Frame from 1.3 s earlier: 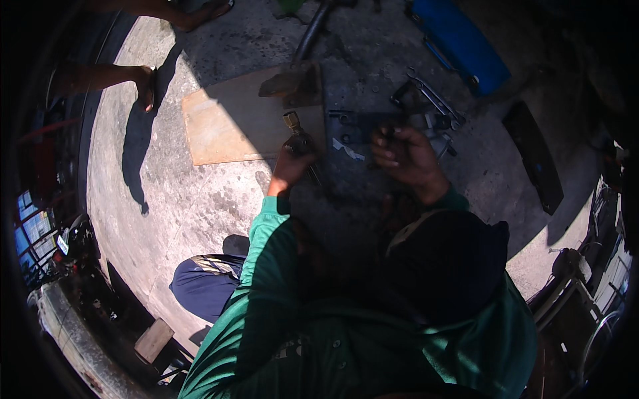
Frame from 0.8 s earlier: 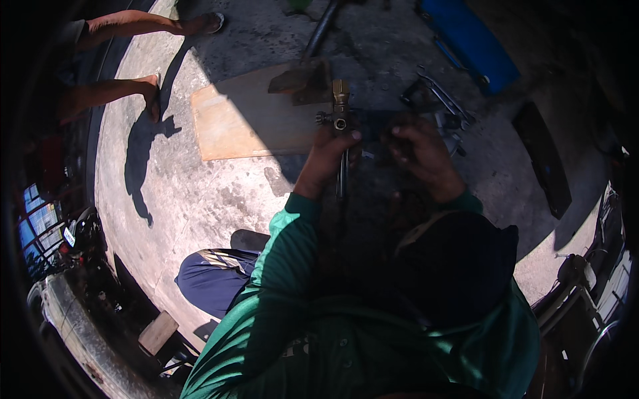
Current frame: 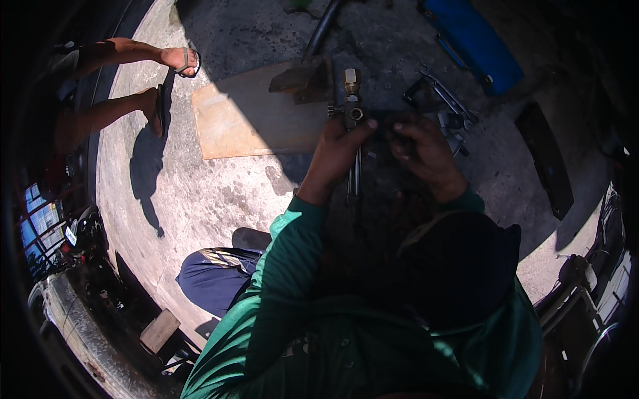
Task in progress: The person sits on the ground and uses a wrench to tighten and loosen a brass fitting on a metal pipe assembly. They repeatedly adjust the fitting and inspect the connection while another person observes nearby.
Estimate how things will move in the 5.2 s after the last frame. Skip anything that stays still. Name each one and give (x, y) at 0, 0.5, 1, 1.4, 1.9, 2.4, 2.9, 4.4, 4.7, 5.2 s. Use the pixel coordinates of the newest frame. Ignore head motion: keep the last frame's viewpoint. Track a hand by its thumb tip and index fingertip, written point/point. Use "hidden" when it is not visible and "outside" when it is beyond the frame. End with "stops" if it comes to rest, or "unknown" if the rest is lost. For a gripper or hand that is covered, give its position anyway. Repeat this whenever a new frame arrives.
brass and steel cutting torch: (354, 126) (358, 126) (351, 124) (354, 125) (359, 128) (357, 128) (360, 130) (284, 129) (242, 117) (210, 171)
left hand: (372, 123)/(369, 129) (379, 127)/(372, 130) (369, 121)/(366, 127) (373, 125)/(372, 128) (378, 130)/(373, 129) (377, 131)/(370, 129) (379, 132)/(373, 129) (310, 117)/(309, 127) (256, 98)/(258, 112) (219, 167)/(222, 167)
right hand: (397, 125)/(388, 121) (398, 124)/(390, 120) (400, 123)/(390, 119) (402, 122)/(386, 118) (406, 120)/(392, 119) (410, 112)/(394, 111) (406, 114)/(394, 112) (369, 41)/(358, 54) (345, 73)/(357, 75) (244, 132)/(261, 142)

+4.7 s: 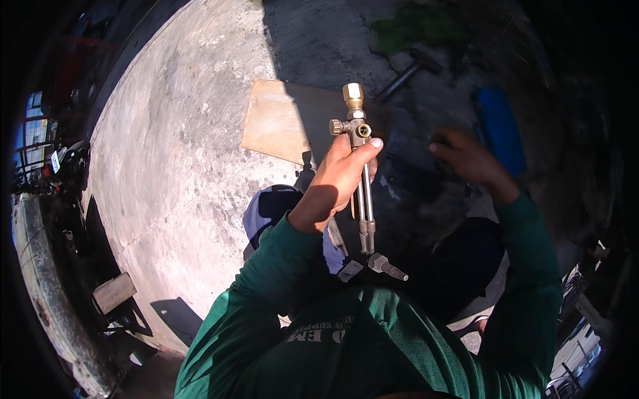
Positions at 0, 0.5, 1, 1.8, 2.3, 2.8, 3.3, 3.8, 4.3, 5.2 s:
brass and steel cutting torch: (359, 146) (311, 174) (318, 185) (353, 223) (357, 221) (352, 203) (353, 200) (353, 207) (353, 216) (356, 218)
left hand: (380, 140)/(371, 148) (326, 175)/(322, 175) (329, 188)/(335, 177) (365, 231)/(368, 212) (368, 226)/(372, 210) (364, 197)/(369, 207) (366, 194)/(370, 209) (367, 204)/(375, 214) (367, 217)/(368, 216) (373, 226)/(381, 224)
right hand: (432, 147)/(433, 148) (379, 166)/(378, 175) (359, 194)/(357, 194) (388, 212)/(378, 213) (393, 206)/(381, 209) (387, 197)/(377, 202) (385, 196)/(374, 197) (384, 189)/(373, 190) (384, 183)/(373, 185) (386, 194)/(373, 198)

